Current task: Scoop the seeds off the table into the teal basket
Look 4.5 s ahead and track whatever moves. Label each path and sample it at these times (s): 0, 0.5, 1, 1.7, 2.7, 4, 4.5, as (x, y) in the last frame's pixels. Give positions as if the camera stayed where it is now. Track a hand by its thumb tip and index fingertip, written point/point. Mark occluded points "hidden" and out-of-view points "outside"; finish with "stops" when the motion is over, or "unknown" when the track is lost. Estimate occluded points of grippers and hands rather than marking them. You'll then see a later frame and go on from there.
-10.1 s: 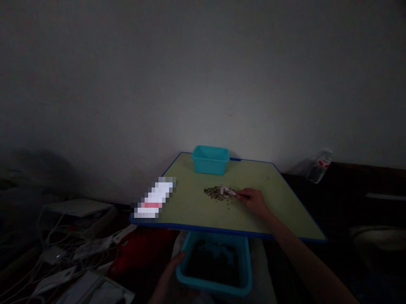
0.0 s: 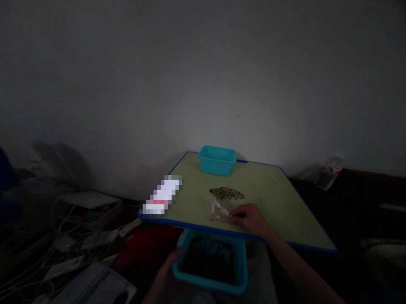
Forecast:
small clear plastic scoop: (219, 210) (220, 215) (252, 186) (245, 190) (241, 192) (239, 197) (245, 191)
right hand: (232, 219)/(228, 219) (234, 223)/(229, 223) (260, 195)/(258, 193) (252, 199)/(249, 198) (251, 201)/(248, 200) (250, 203)/(247, 202) (256, 199)/(253, 198)

